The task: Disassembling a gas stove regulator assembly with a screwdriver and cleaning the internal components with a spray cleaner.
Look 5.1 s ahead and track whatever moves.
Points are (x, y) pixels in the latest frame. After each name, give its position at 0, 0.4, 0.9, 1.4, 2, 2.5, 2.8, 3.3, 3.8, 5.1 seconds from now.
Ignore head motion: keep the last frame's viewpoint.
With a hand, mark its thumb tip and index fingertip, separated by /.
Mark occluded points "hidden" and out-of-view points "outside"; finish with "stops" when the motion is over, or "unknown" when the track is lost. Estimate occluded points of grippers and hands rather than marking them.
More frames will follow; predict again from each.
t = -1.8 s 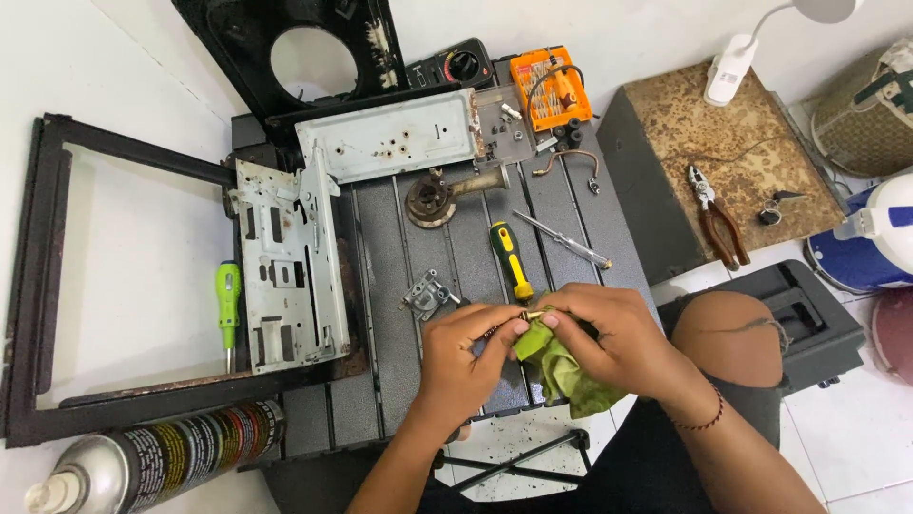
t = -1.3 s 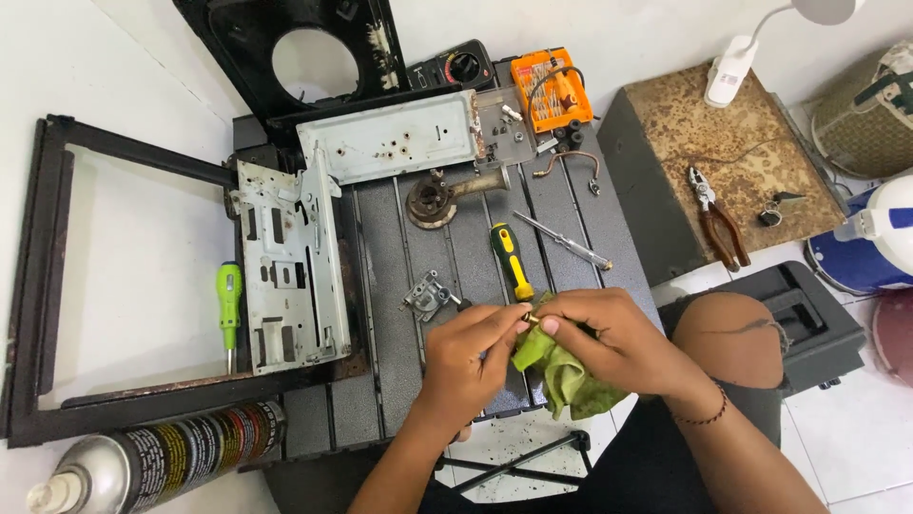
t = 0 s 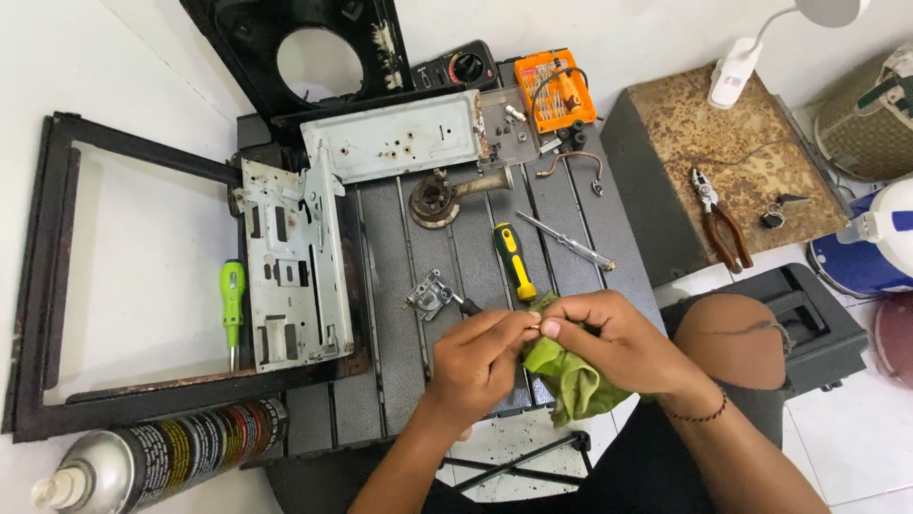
green cleaning cloth: (573, 378) (582, 358) (585, 349) (561, 345) (541, 351) (544, 355) (547, 352) (540, 345) (544, 345) (536, 346)
small brass valve pin with spring: (534, 327) (523, 314) (495, 297) (530, 316) (527, 316) (534, 322) (538, 320) (529, 314) (535, 318) (516, 317)
left hand: (520, 326)/(533, 316) (517, 317)/(524, 310) (492, 304)/(501, 295) (525, 313)/(533, 316) (527, 311)/(533, 306) (532, 323)/(541, 318) (536, 329)/(542, 312) (526, 324)/(536, 305) (527, 317)/(542, 304) (513, 315)/(526, 300)
right hand: (541, 323)/(545, 352) (562, 283)/(552, 298) (578, 298)/(578, 239) (564, 278)/(550, 274) (548, 314)/(550, 340) (556, 325)/(581, 342) (564, 327)/(589, 337) (556, 319)/(549, 332) (554, 313)/(576, 345) (546, 321)/(564, 343)

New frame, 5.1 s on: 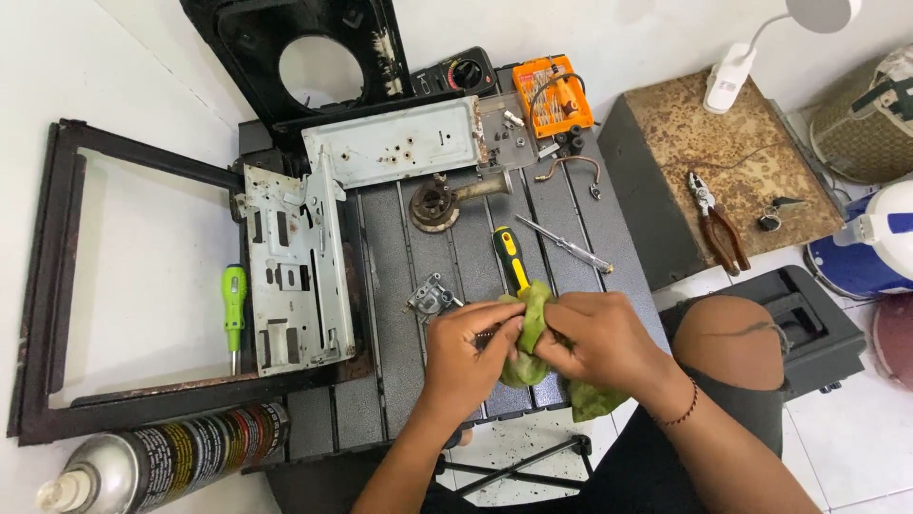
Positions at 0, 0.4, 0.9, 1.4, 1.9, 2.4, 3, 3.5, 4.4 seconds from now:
left hand: (512, 316)/(524, 301) (510, 319)/(525, 300) (525, 324)/(527, 308) (517, 317)/(529, 311) (517, 321)/(527, 307) (522, 330)/(534, 321) (526, 331)/(538, 325) (515, 329)/(530, 325) (503, 320)/(505, 306)
right hand: (544, 323)/(562, 344) (546, 321)/(564, 345) (552, 321)/(569, 344) (545, 326)/(555, 340) (554, 322)/(568, 346) (552, 329)/(576, 341) (557, 330)/(579, 342) (556, 336)/(578, 344) (581, 304)/(585, 333)

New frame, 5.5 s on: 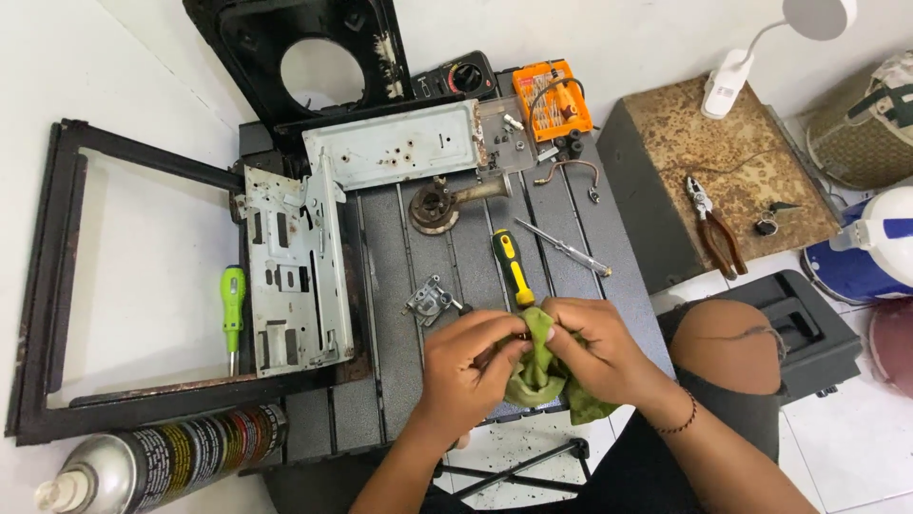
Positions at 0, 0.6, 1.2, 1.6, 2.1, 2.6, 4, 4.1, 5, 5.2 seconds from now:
green cleaning cloth: (545, 367) (547, 368) (545, 365) (544, 361) (548, 359) (589, 357) (564, 367) (560, 367) (555, 374) (549, 374)
left hand: (520, 338)/(527, 327) (516, 339)/(528, 334) (532, 350)/(531, 342) (520, 333)/(528, 366) (531, 347)/(525, 343) (525, 321)/(518, 300) (525, 326)/(525, 356) (518, 324)/(520, 359) (533, 335)/(527, 333) (519, 328)/(523, 356)
right hand: (541, 324)/(560, 351) (538, 318)/(561, 344) (544, 333)/(552, 346) (545, 344)/(549, 341) (549, 325)/(552, 334) (622, 308)/(619, 329) (561, 323)/(554, 323) (557, 328)/(547, 328) (542, 314)/(566, 339) (540, 331)/(552, 342)

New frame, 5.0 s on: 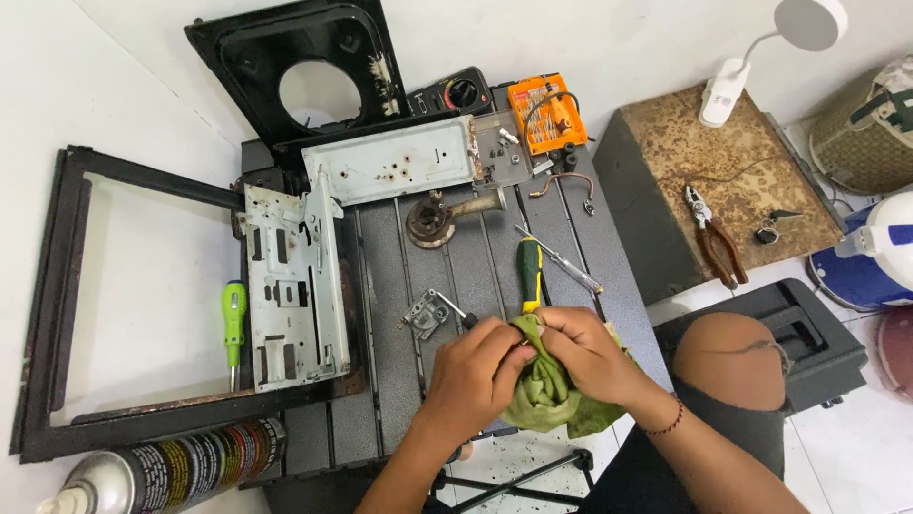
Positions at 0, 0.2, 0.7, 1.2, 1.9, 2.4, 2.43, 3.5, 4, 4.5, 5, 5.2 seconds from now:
small brass valve pin with spring: (522, 341) (521, 341) (516, 340) (514, 339) (510, 337) (511, 338) (511, 338) (500, 337) (502, 339) (500, 341) (511, 344) (510, 343)
left hand: (526, 347)/(519, 345) (513, 339)/(517, 367) (519, 343)/(512, 369) (516, 344)/(510, 354) (512, 334)/(505, 360) (518, 346)/(516, 345) (519, 346)/(516, 346) (512, 340)/(517, 332) (515, 340)/(525, 337) (514, 346)/(522, 349) (520, 350)/(517, 340) (521, 352)/(518, 336)
right hand: (535, 325)/(559, 350) (532, 343)/(544, 353) (536, 338)/(558, 358) (533, 330)/(558, 354) (530, 332)/(546, 352) (533, 327)/(558, 350) (533, 327)/(558, 351) (524, 327)/(527, 347) (533, 330)/(548, 348) (527, 338)/(542, 357) (529, 329)/(543, 357) (532, 328)/(523, 349)

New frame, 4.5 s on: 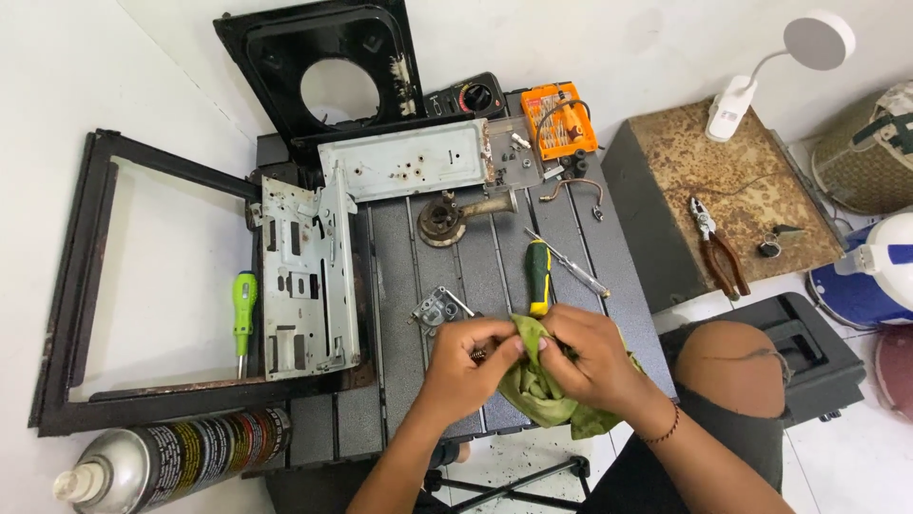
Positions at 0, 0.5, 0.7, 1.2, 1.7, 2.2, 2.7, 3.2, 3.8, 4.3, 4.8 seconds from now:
green cleaning cloth: (545, 385) (546, 383) (545, 380) (546, 371) (567, 391) (573, 393) (574, 394) (568, 390) stops
small brass valve pin with spring: (511, 338) (521, 342) (520, 340) (491, 319) (526, 341) (532, 348) (522, 343) (511, 332) hidden hidden (536, 338)
left hand: (524, 344)/(531, 347) (531, 347)/(528, 337) (531, 349)/(529, 334) (505, 324)/(504, 313) (531, 347)/(529, 342) (535, 351)/(534, 346) (522, 340)/(527, 336) (512, 329)/(493, 357) (534, 339)/(527, 342) (528, 339)/(526, 353) (535, 344)/(534, 340)
right hand: (538, 336)/(551, 355) (540, 327)/(552, 356) (542, 327)/(532, 348) (558, 308)/(545, 333) (539, 328)/(536, 345) (540, 338)/(539, 356) (535, 336)/(537, 347) (536, 338)/(532, 327) (542, 319)/(563, 350) (545, 326)/(543, 338) (543, 309)/(572, 341)

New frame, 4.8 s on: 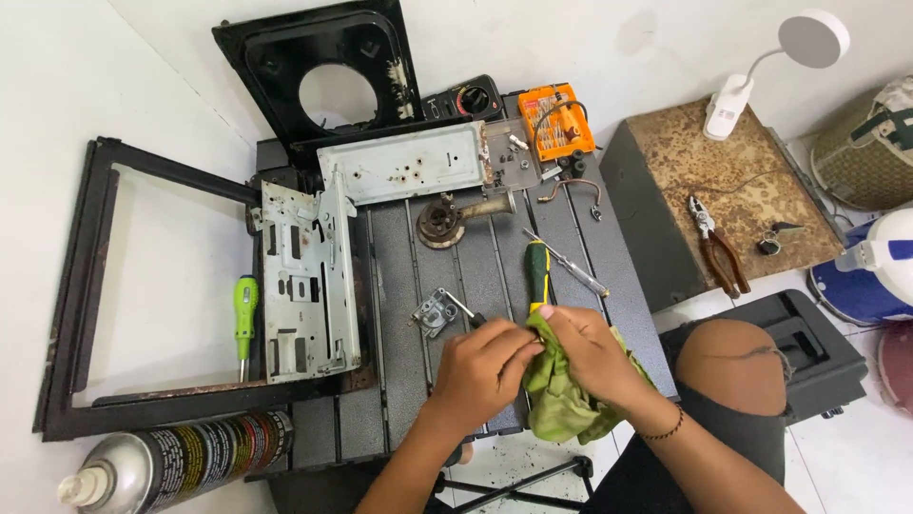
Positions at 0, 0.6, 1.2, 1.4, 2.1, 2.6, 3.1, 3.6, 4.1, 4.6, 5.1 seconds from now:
green cleaning cloth: (566, 388) (597, 386) (610, 359) stops
small brass valve pin with spring: (536, 338) (503, 314) (524, 333) (527, 334) (499, 358) (505, 351) (510, 345) (519, 318) (517, 316) (517, 321) (516, 327)
left hand: (535, 344)/(534, 340) (502, 321)/(514, 322) (525, 337)/(530, 339) (521, 329)/(532, 334) (486, 315)/(526, 303) (507, 325)/(521, 306) (493, 317)/(518, 300) (512, 316)/(512, 304) (514, 320)/(515, 305) (502, 316)/(516, 310) (506, 321)/(523, 320)
right hand: (543, 310)/(572, 341) (557, 331)/(567, 328) (528, 335)/(517, 321) (530, 337)/(523, 327) (508, 354)/(497, 348) (506, 366)/(509, 376) (522, 337)/(514, 336) (532, 329)/(526, 315) (528, 322)/(532, 307) (524, 328)/(527, 317) (524, 336)/(528, 334)

